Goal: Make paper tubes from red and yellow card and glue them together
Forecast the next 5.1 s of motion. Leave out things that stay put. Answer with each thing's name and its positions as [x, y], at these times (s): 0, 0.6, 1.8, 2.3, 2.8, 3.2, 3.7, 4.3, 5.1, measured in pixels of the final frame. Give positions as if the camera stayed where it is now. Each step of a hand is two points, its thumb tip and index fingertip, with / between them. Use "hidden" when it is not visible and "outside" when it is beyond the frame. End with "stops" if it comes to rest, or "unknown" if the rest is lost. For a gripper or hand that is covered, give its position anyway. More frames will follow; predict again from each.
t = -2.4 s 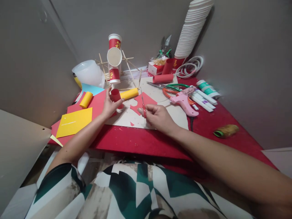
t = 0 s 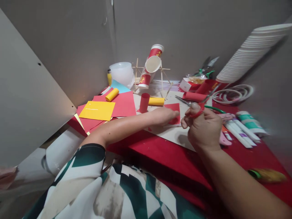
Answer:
red paper tube: [144, 103] [144, 103] [144, 103] [147, 99] [152, 104] [153, 103] [155, 103] [155, 101] [159, 100]
small red-handled scissors: [201, 106] [228, 103] [200, 103] [200, 102] [195, 104] [195, 104] [198, 101] stops
red card offcut with curved cutouts: hidden [176, 100] [102, 83] stops
right hand: [190, 103]/[188, 116] [222, 95]/[211, 110] [191, 101]/[186, 113] [191, 100]/[184, 114] [187, 102]/[182, 115] [188, 102]/[182, 115] [191, 99]/[184, 114] [190, 99]/[185, 114] [193, 98]/[187, 114]

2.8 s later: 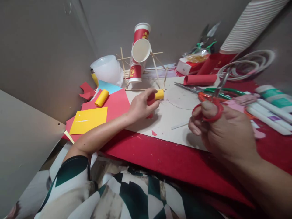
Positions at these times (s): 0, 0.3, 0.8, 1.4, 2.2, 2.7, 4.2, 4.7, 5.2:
red paper tube: [150, 103] [152, 103] [153, 103] [153, 101] [158, 100] [158, 100] [157, 93] [159, 100] [165, 125]
small red-handled scissors: [214, 102] [216, 101] [221, 97] [219, 96] [222, 96] [221, 99] [221, 96] [203, 97] [199, 98]
left hand: [158, 101]/[158, 93] [161, 104]/[159, 86] [161, 108]/[160, 87] [164, 109]/[157, 100] [157, 108]/[153, 85] [160, 140]/[162, 134] [166, 91]/[157, 92] [172, 107]/[168, 98] [169, 144]/[191, 122]
right hand: [202, 101]/[195, 116] [204, 101]/[196, 117] [211, 97]/[200, 117] [207, 96]/[201, 115] [212, 94]/[203, 115] [210, 97]/[202, 118] [210, 96]/[199, 117] [198, 98]/[184, 111] [194, 100]/[177, 113]

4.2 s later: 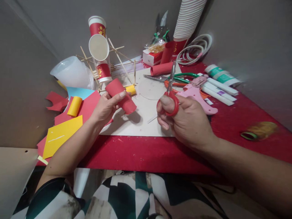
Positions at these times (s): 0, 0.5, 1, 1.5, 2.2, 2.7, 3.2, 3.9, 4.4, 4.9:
red paper tube: [121, 96] [121, 105] [130, 131] [130, 130] [151, 107] [144, 120] [140, 127] [159, 108] [157, 98] [144, 98]
small red-handled scissors: [169, 92] [157, 94] [155, 96] [156, 96] [163, 91] [171, 91] [168, 99] [168, 85] [169, 76] [164, 92]
left hand: [127, 93]/[123, 93] [132, 112]/[130, 100] [137, 151]/[149, 125] [134, 148]/[148, 134] [139, 131]/[137, 94] [134, 113]/[136, 102] [139, 108]/[134, 114] [133, 108]/[138, 108] [133, 109]/[137, 105] [148, 121]/[127, 91]
right hand: [159, 96]/[160, 114] [152, 97]/[148, 110] [150, 100]/[142, 113] [151, 100]/[145, 116] [153, 94]/[146, 107] [153, 99]/[149, 108] [146, 112]/[144, 110] [156, 98]/[151, 105] [154, 96]/[156, 104] [152, 97]/[150, 106]

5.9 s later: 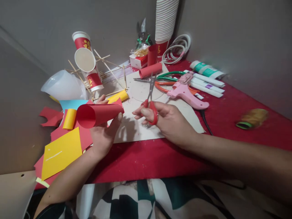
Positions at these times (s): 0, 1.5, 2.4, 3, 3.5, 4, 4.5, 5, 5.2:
red paper tube: [99, 114] [101, 147] [100, 145] [99, 145] [96, 141] [100, 141] [98, 126] [99, 130] [102, 133]
small red-handled scissors: [150, 101] [132, 132] [132, 132] [132, 132] [132, 131] [132, 130] [132, 128] [134, 131] [133, 132]
left hand: [121, 114]/[110, 104] [122, 136]/[108, 121] [121, 136]/[109, 120] [121, 136]/[109, 120] [119, 135]/[109, 117] [120, 135]/[110, 117] [115, 128]/[103, 112] [119, 129]/[104, 115] [122, 131]/[107, 118]
right hand: [136, 110]/[136, 116] [132, 142]/[141, 141] [132, 141]/[144, 142] [132, 142]/[146, 142] [132, 141]/[147, 141] [133, 142]/[147, 143] [131, 137]/[144, 142] [125, 145]/[143, 143] [124, 144]/[144, 144]

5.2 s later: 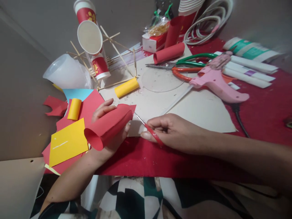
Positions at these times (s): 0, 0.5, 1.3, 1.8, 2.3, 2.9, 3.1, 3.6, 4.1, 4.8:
right hand: [135, 140]/[158, 140] [134, 142]/[159, 141] [135, 140]/[162, 139] [135, 138]/[163, 138] [137, 140]/[161, 139] [135, 140]/[163, 139] [136, 140]/[163, 139] [135, 138]/[164, 138] [142, 134]/[164, 138] [143, 133]/[159, 138]

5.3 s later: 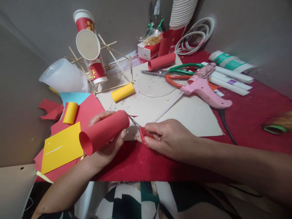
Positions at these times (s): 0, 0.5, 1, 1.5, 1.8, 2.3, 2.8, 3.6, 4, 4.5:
red paper tube: [104, 132] [106, 133] [106, 134] [106, 134] [105, 134] [106, 132] [104, 117] [104, 132] [101, 127] [102, 128]
left hand: [125, 130]/[112, 113] [126, 129]/[118, 113] [125, 131]/[120, 115] [124, 132]/[119, 114] [123, 134]/[117, 114] [123, 133]/[119, 114] [122, 127]/[111, 108] [124, 130]/[114, 113] [120, 126]/[111, 111] [122, 128]/[111, 112]
right hand: [140, 137]/[159, 141] [140, 136]/[157, 140] [140, 136]/[157, 139] [141, 136]/[156, 140] [141, 136]/[156, 139] [140, 135]/[151, 140] [141, 132]/[154, 139] [141, 136]/[152, 140] [141, 136]/[152, 140] [143, 136]/[157, 140]

